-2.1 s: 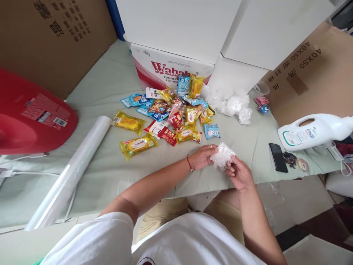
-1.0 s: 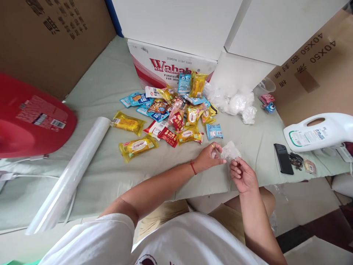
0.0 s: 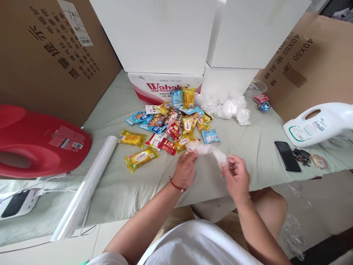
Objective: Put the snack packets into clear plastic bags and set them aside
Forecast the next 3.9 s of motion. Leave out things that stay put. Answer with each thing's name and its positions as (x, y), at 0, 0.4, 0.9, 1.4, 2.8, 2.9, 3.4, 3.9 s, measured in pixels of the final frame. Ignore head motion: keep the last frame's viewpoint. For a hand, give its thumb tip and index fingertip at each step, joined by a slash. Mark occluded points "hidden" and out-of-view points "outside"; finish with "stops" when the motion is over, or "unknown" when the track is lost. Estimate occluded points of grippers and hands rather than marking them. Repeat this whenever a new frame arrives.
clear plastic bag: (208, 151) (194, 160) (214, 175) (205, 172) (207, 167) (205, 166) (204, 169) (209, 164)
left hand: (198, 151)/(195, 156) (193, 161)/(189, 167) (198, 174)/(189, 174) (198, 172)/(188, 175) (193, 171)/(189, 173) (190, 170)/(187, 172) (181, 164)/(179, 167) (202, 199)/(203, 195)
right hand: (224, 163)/(228, 158) (216, 118)/(219, 112) (219, 163)/(220, 168) (210, 165)/(210, 163) (216, 171)/(217, 170) (218, 169)/(218, 169) (223, 167)/(222, 167) (209, 170)/(206, 166)

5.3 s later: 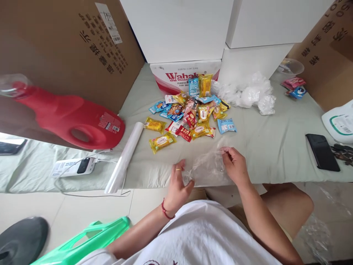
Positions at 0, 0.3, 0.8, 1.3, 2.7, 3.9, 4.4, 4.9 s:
clear plastic bag: (207, 168) (208, 171) (208, 166) (222, 169) (218, 169) stops
light blue snack packet: (227, 126) (227, 126) (227, 126) (222, 127) (206, 121) (214, 157) stops
light blue snack packet: hidden hidden hidden hidden hidden (226, 136) (213, 156) (213, 155)
left hand: (196, 176)/(189, 161) (200, 153)/(196, 151) (176, 170)/(170, 169) (213, 157)/(214, 149) (202, 154)/(202, 142) (199, 152)/(202, 141) (195, 153)/(198, 145) (205, 164)/(211, 158)
right hand: (222, 152)/(218, 152) (220, 154)/(217, 153) (232, 143)/(228, 143) (224, 135)/(218, 129) (210, 119)/(211, 123) (224, 141)/(221, 125) (218, 139)/(216, 123) (216, 150)/(211, 147)

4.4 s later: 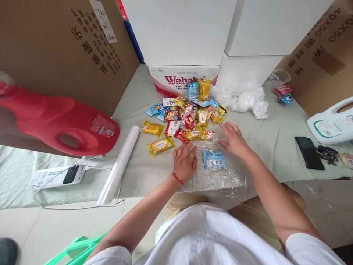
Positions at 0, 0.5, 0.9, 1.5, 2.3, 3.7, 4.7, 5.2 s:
clear plastic bag: (221, 174) (220, 173) (224, 168) (224, 170) (215, 165) (218, 161) (212, 159) (216, 163)
light blue snack packet: (215, 161) (214, 161) (211, 159) (213, 160) (206, 159) (208, 158) (212, 159) (215, 163)
light blue snack packet: (214, 159) (214, 158) (212, 158) (214, 160) (207, 158) (208, 157) (212, 159) (216, 163)
left hand: (196, 157)/(198, 149) (206, 167)/(212, 161) (203, 172)/(208, 169) (209, 169)/(214, 166) (200, 185)/(200, 157) (197, 142)/(191, 143) (208, 152)/(209, 155) (215, 161)/(208, 158)
right hand: (218, 142)/(216, 126) (217, 153)/(212, 150) (220, 168)/(208, 167) (225, 189)/(218, 186) (212, 152)/(209, 152) (245, 148)/(242, 147) (214, 159)/(211, 147) (226, 168)/(224, 166)

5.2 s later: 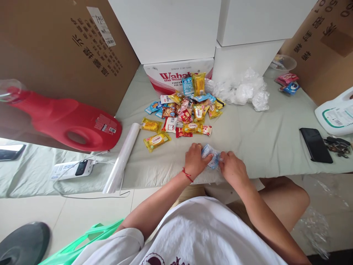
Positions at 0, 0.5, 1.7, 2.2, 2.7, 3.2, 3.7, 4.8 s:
clear plastic bag: (212, 157) (217, 152) (286, 85) (273, 76) (272, 81) stops
light blue snack packet: (211, 157) (217, 152) (286, 85) (273, 76) (272, 81) stops
light blue snack packet: (211, 157) (217, 153) (287, 86) (275, 77) hidden hidden hidden hidden
clear plastic bag: hidden hidden hidden hidden hidden (223, 89) (218, 124) (217, 132)
left hand: (211, 155)/(203, 152) (219, 175)/(222, 173) (227, 157)/(228, 158) (227, 158)/(228, 159) (229, 154)/(230, 156) (231, 153)/(232, 155) (217, 126)/(216, 126) (215, 132)/(213, 130)
right hand: (222, 161)/(220, 160) (225, 158)/(219, 155) (288, 89)/(288, 88) (264, 75)/(264, 79) (258, 86)/(255, 89) (227, 92)/(227, 93) (222, 130)/(225, 132) (269, 96)/(278, 92)

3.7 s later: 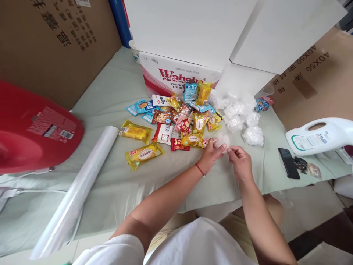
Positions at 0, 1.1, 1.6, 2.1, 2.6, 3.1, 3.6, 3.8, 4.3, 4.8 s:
clear plastic bag: (223, 141) (223, 150) (221, 148) (225, 149) (227, 152) (227, 152) (240, 153) (243, 162) (229, 165) (225, 169)
crumpled ball of clear plastic: (253, 136) (253, 136) (243, 106) (244, 116) stops
left hand: (225, 144)/(219, 142) (221, 150)/(217, 146) (220, 151)/(218, 147) (225, 150)/(217, 147) (217, 139)/(212, 145) (229, 151)/(222, 148) (226, 149)/(221, 146) (236, 157)/(232, 156) (211, 146)/(207, 154) (202, 148)/(198, 159)
right hand: (228, 148)/(229, 149) (267, 120)/(273, 118) (237, 106)/(237, 108) (251, 133)/(247, 132) (241, 156)/(239, 156) (231, 156)/(230, 156) (254, 164)/(254, 164) (248, 165)/(247, 165) (254, 165)/(252, 168) (249, 174)/(251, 166)

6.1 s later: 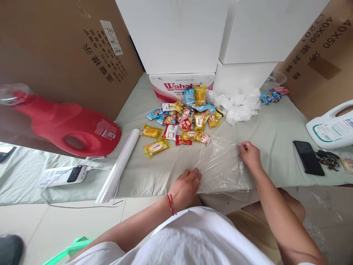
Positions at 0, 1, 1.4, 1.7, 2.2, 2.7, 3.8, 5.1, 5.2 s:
yellow snack packet: (200, 95) (200, 95) (210, 93) (193, 97) (192, 93) (210, 157) (214, 161) (218, 160) (218, 160)
blue snack packet with white lettering: (189, 96) (189, 96) (189, 96) (186, 99) (185, 93) (210, 168) (211, 164) (218, 167) (218, 167)
left hand: (198, 183)/(202, 176) (202, 164)/(201, 149) (202, 164)/(200, 149) (201, 163)/(200, 149) (200, 162)/(200, 149) (200, 162)/(200, 149) (201, 162)/(200, 148) (183, 148)/(180, 142) (182, 149)/(182, 143)
right hand: (238, 144)/(238, 149) (211, 118)/(217, 113) (204, 99)/(211, 93) (190, 104)/(198, 98) (189, 96)/(194, 90) (211, 165)/(206, 153) (220, 164)/(211, 155) (238, 148)/(236, 144) (235, 141)/(232, 137)

